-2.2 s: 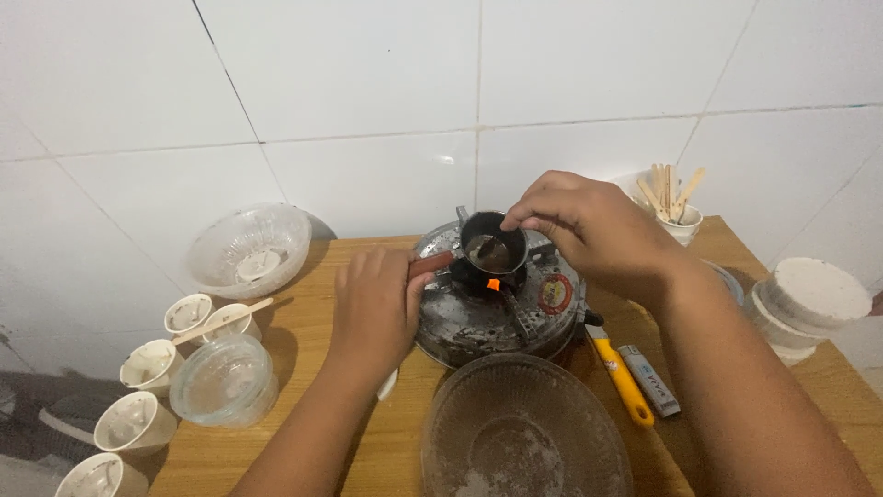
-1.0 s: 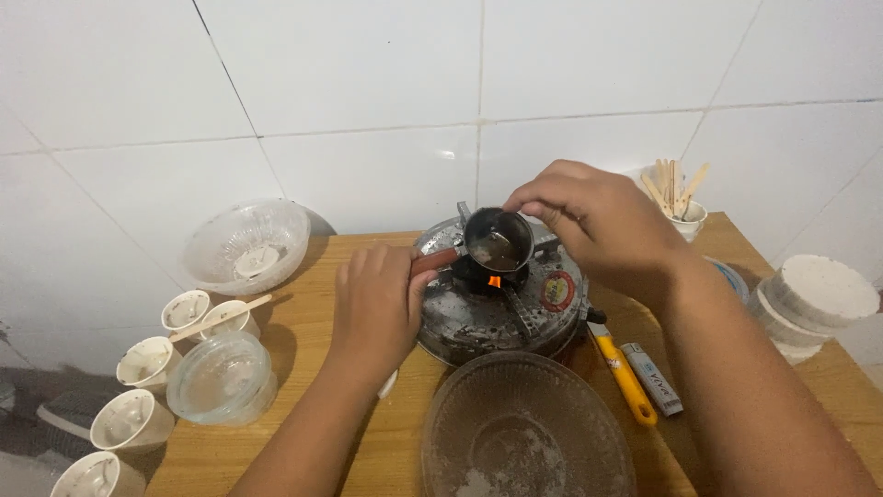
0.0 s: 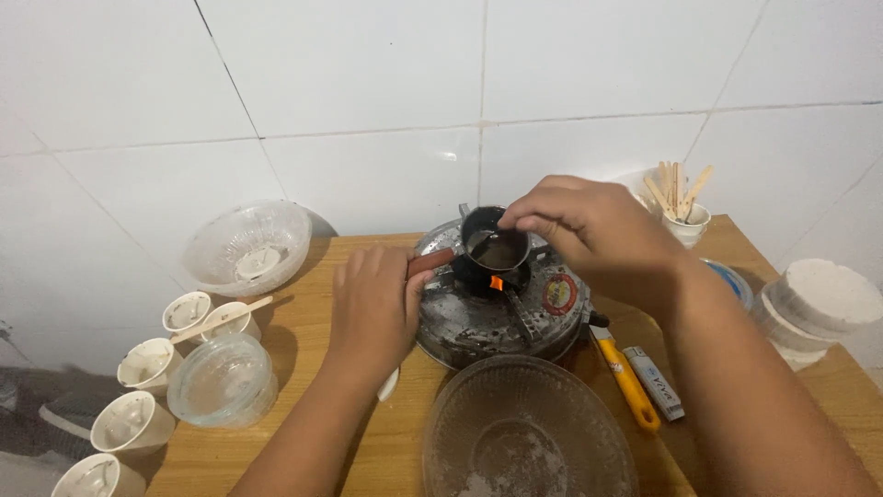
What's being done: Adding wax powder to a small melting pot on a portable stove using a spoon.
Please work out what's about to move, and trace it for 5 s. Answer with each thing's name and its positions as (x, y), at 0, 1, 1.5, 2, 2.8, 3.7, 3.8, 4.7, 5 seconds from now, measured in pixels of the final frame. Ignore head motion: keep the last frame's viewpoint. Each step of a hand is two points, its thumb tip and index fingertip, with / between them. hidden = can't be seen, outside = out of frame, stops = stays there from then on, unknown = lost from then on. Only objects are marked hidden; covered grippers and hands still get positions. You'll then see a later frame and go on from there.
small black melting pot with wooden handle: (491, 243) (491, 248) (489, 247) (486, 261) stops
small metal spoon: (499, 228) (491, 236) (521, 230) (531, 241) (538, 260) (531, 241) (535, 243) (530, 241) (532, 248)
right hand: (519, 209)/(498, 220) (504, 224)/(485, 228) (526, 212)/(515, 226) (543, 229)/(548, 236) (564, 263)/(557, 241) (548, 235)/(547, 252) stops

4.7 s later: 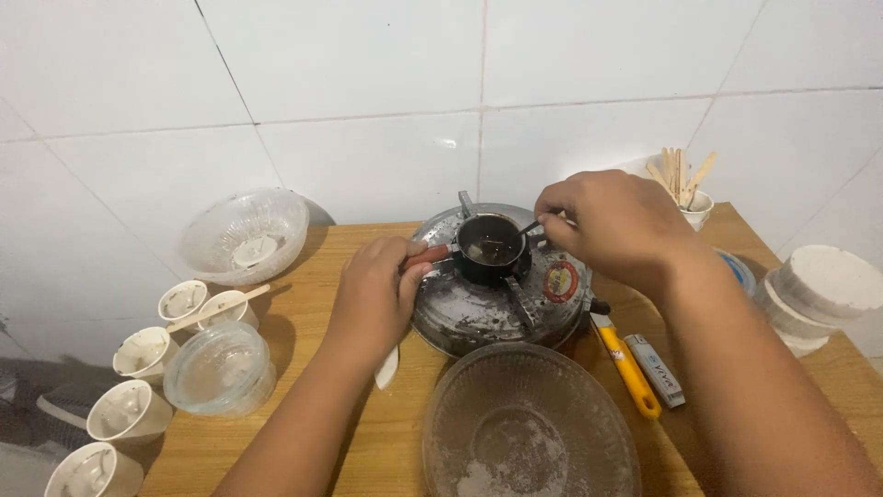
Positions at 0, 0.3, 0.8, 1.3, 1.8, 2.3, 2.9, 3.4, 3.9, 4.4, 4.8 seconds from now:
small metal spoon: (533, 225) (535, 231) (493, 236) (520, 225) (522, 218) (502, 231) (520, 213) stops
right hand: (548, 214)/(554, 241) (547, 218)/(549, 239) (499, 220)/(484, 227) (524, 196)/(514, 220) (537, 201)/(521, 202) (514, 220)/(497, 222) (537, 206)/(531, 207) (537, 212)/(533, 215) (524, 224)/(526, 231) (533, 219)/(544, 234) (533, 220)/(560, 247)

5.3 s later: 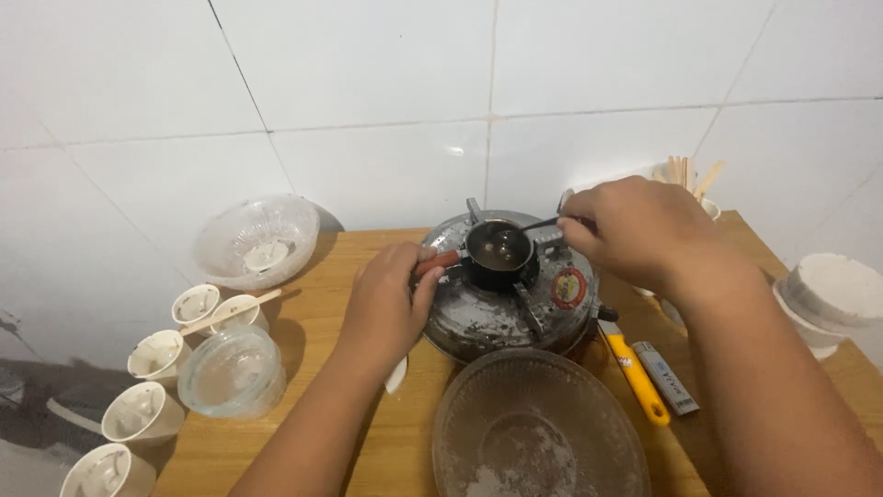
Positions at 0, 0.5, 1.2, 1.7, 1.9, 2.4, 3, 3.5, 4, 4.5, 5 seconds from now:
small metal spoon: (544, 222) (549, 227) (548, 226) (554, 225) (555, 233) (569, 249) (569, 266) (583, 245) (591, 392) (561, 409) (564, 416)
clear ribbed plastic bowl of wax powder: (539, 439) (539, 439) (539, 439) (539, 439) (539, 439) (539, 439) (539, 439) (539, 439) (539, 439) (568, 495) (549, 429)
left hand: (436, 270)/(437, 267) (436, 269)/(433, 268) (436, 270)/(433, 265) (435, 271)/(435, 263) (432, 269)/(437, 266) (434, 271)/(441, 257) (446, 274)/(444, 258) (439, 278)/(437, 248) (438, 359)/(431, 381) (480, 451)/(511, 400) (462, 461)/(471, 340)
right hand: (579, 224)/(606, 249) (594, 230)/(618, 250) (582, 232)/(625, 246) (602, 230)/(633, 244) (592, 236)/(630, 256) (609, 267)/(604, 264) (606, 286)/(594, 278) (632, 268)/(624, 263) (640, 361)/(639, 349) (592, 388)/(604, 402) (652, 441)/(623, 410)

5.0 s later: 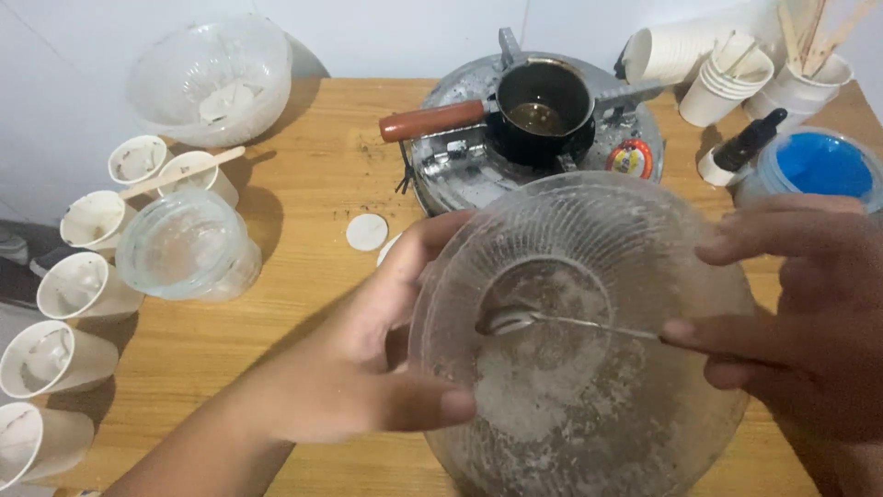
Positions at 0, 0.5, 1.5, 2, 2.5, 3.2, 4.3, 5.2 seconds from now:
small metal spoon: (600, 327) (631, 284) (615, 326) (623, 354) (642, 314) (687, 268) (666, 21) (620, 67)
clear ribbed plastic bowl of wax powder: (577, 338) (543, 258) (533, 310) (526, 308) (568, 364) (548, 348) stops
left hand: (473, 403)/(496, 225) (448, 377)/(426, 166) (436, 297)/(445, 192) (437, 279)/(447, 194) (486, 321)/(546, 256) (476, 272)/(418, 296) (451, 137)/(444, 97) (454, 122)/(456, 94)
right hand: (724, 371)/(684, 327) (773, 319)/(744, 296) (671, 281)/(668, 319) (668, 305)/(689, 347) (704, 268)/(708, 294) (762, 220)/(801, 252) outside/(718, 15) (651, 43)/(670, 64)

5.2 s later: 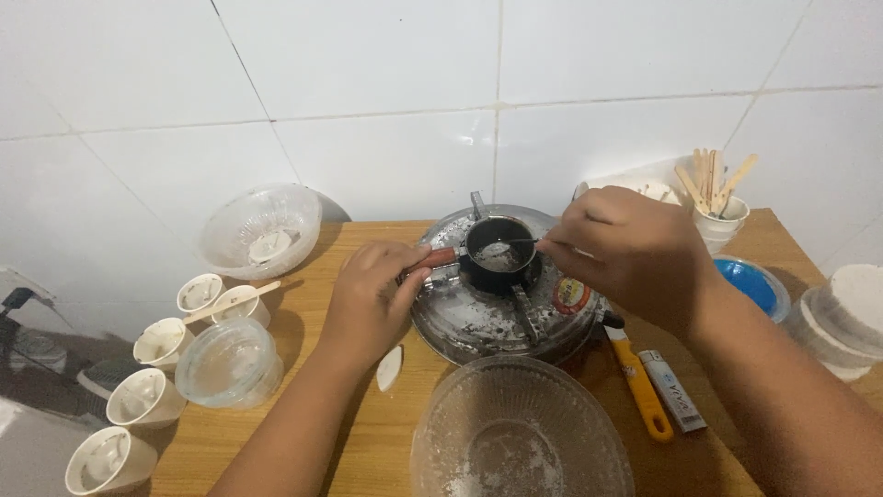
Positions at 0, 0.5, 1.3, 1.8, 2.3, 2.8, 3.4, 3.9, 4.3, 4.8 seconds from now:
small black melting pot with wooden handle: (497, 254) (499, 255) (492, 237) stops
small metal spoon: (527, 242) (542, 229) (540, 227) (537, 228) (547, 235) (544, 231) (551, 230) (555, 234) (553, 223) (550, 234)
right hand: (543, 229)/(557, 240) (558, 212)/(557, 217) (557, 222)/(553, 224) (557, 216)/(549, 219) (570, 229)/(552, 227) (569, 221)/(555, 215) (574, 214)/(559, 216) (580, 213)/(566, 217) (581, 187)/(566, 209) (568, 212)/(565, 224)

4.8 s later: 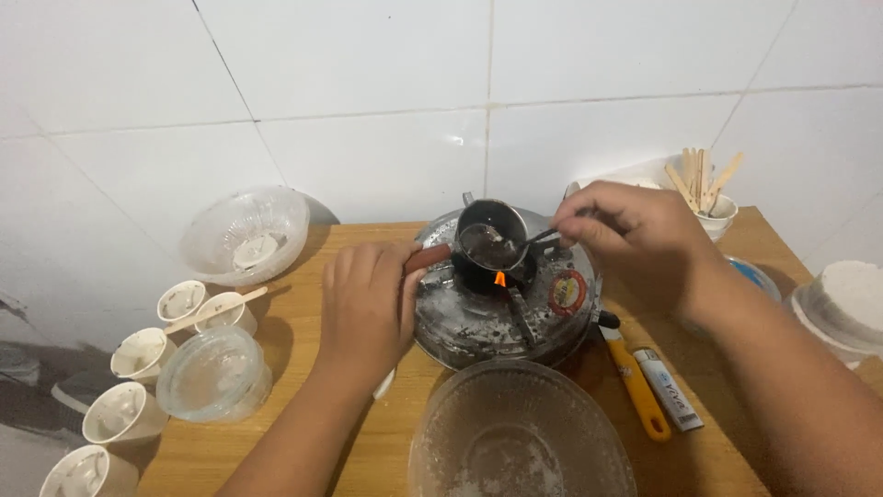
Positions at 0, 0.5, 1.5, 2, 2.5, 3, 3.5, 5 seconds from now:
right hand: (563, 211)/(559, 223) (567, 199)/(558, 214) (571, 212)/(555, 214) (557, 229)/(548, 244) (565, 201)/(548, 213) (578, 218)/(563, 207) (574, 230)/(559, 215) (559, 243)/(558, 233)

